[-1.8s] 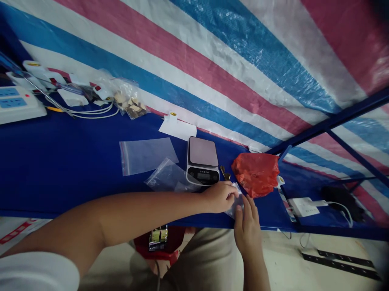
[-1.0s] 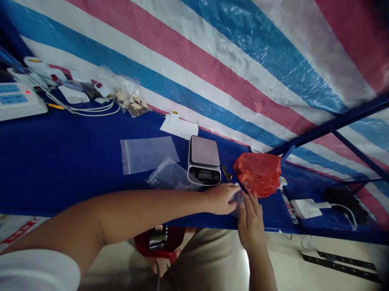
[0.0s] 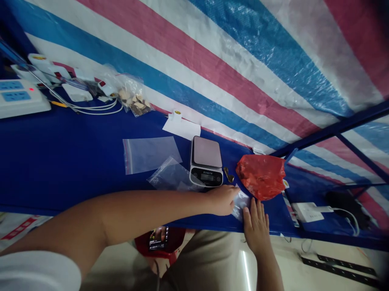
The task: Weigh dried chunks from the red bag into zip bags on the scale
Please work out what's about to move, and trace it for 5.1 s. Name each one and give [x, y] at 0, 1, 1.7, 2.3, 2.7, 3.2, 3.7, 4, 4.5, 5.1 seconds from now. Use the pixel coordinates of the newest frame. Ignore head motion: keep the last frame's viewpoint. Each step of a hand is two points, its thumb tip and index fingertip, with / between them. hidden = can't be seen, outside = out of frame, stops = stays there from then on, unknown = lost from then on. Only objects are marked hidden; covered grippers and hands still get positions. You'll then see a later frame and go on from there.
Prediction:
empty clear zip bag: [241, 203] [256, 205] [257, 207] [256, 206] [255, 205] [252, 206] [251, 206] [251, 206] [253, 196] [178, 128]
left hand: [234, 203]/[242, 197] [243, 198]/[247, 179] [235, 195]/[243, 191] [243, 194]/[244, 187] [241, 193]/[249, 188] [242, 196]/[250, 189] [242, 197]/[250, 191] [242, 197]/[249, 191] [244, 183]/[249, 179] [165, 118]/[163, 112]
right hand: [245, 212]/[248, 200] [269, 213]/[268, 215] [261, 214]/[264, 211] [270, 215]/[266, 215] [271, 211]/[268, 211] [270, 204]/[266, 208] [267, 204]/[264, 210] [268, 204]/[266, 212] [273, 204]/[267, 212] [199, 187]/[201, 191]

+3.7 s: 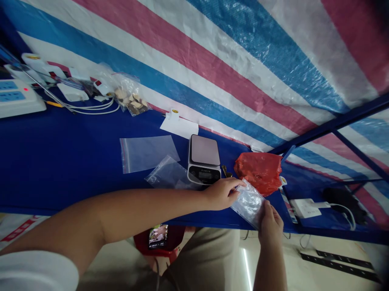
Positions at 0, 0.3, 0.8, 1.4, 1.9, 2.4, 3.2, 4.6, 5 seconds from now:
empty clear zip bag: [249, 203] [248, 203] [251, 193] [174, 126] [154, 151] [140, 155] [142, 153] hidden hidden
empty clear zip bag: [170, 175] [170, 175] [170, 175] [170, 175] [157, 213] [156, 214] [155, 196] [139, 153] [135, 157]
left hand: [240, 194]/[247, 188] [239, 193]/[246, 188] [241, 180]/[247, 176] [161, 117]/[159, 111] [137, 150]/[139, 141] [128, 166]/[122, 154] [142, 173]/[135, 160] [127, 145]/[114, 122] [121, 158]/[119, 144]
right hand: [265, 200]/[261, 206] [266, 200]/[263, 209] [270, 200]/[264, 208] [196, 185]/[199, 188] [182, 187]/[191, 187] [181, 189]/[186, 189] [181, 189]/[180, 195] [158, 155]/[179, 142] [155, 160]/[157, 156]

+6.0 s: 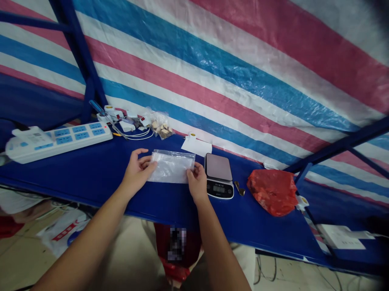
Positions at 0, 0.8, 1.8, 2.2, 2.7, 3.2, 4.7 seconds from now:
empty clear zip bag: [172, 167] [166, 165] [172, 167] [170, 170] [183, 164] [183, 164] [188, 167]
left hand: [158, 163]/[149, 153] [162, 169]/[164, 158] [172, 171]/[173, 159] [166, 170]/[165, 157] [180, 165]/[172, 154] [179, 164]/[171, 153] [164, 123]/[147, 112]
right hand: [188, 169]/[192, 164] [166, 170]/[171, 158] [173, 170]/[177, 158] [175, 168]/[182, 157] [234, 198]/[228, 188] [246, 202]/[239, 198] [244, 202]/[238, 199]

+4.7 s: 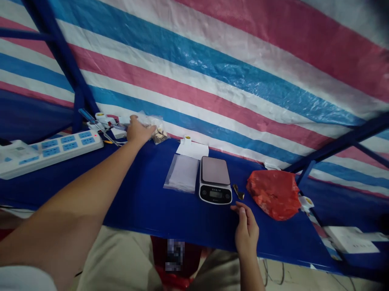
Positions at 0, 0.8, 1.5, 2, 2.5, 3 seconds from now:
clear zip bag for dried chunks: [151, 125] [197, 136] [268, 222] [295, 236] [344, 258] [339, 264]
clear zip bag for dried chunks: [159, 135] [195, 150] [255, 215] stops
red plastic bag: [274, 193] [274, 193] [274, 193] [274, 193] [281, 194] [278, 192]
left hand: [156, 127]/[137, 117] [195, 135]/[194, 129] [258, 204]/[252, 187] [308, 229]/[303, 223] [297, 198]/[304, 196] [286, 197]/[295, 195]
right hand: [242, 207]/[236, 204] [245, 212]/[243, 202] [271, 233]/[277, 229] [292, 243]/[299, 235] [338, 277]/[333, 264] [316, 285]/[325, 278]

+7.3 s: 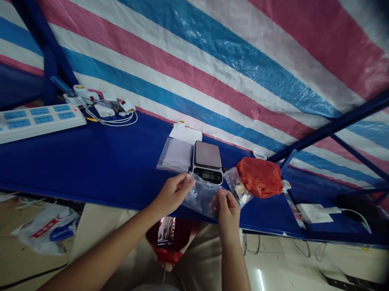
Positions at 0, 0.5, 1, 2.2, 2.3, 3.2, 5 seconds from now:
clear zip bag for dried chunks: [204, 196] [202, 198] [202, 196] [181, 117] [181, 142] [174, 157] [174, 157]
clear zip bag for dried chunks: [239, 188] [239, 188] [239, 188] [239, 188] [239, 188] [241, 190] [307, 231]
left hand: [194, 179]/[191, 188] [191, 177]/[191, 186] [190, 177]/[188, 186] [184, 102]/[182, 108] [187, 132]/[187, 136] [237, 177]/[237, 168] [268, 176]/[270, 176]
right hand: [222, 190]/[217, 195] [227, 189]/[218, 193] [223, 189]/[221, 191] [225, 193]/[221, 192] [226, 193]/[221, 193] [244, 197]/[249, 200] [304, 235]/[301, 228]

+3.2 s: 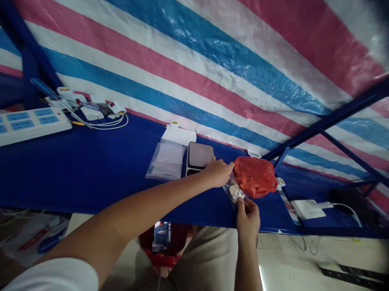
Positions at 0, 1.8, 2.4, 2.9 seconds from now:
clear zip bag for dried chunks: [235, 191] [298, 230] [283, 185] [262, 166]
left hand: [232, 177]/[231, 168] [262, 175]/[264, 175] [250, 157]/[259, 154] [247, 156]/[256, 152]
right hand: [239, 197]/[244, 200] [298, 232]/[295, 225] [294, 189]/[301, 192] [263, 161]/[270, 157]

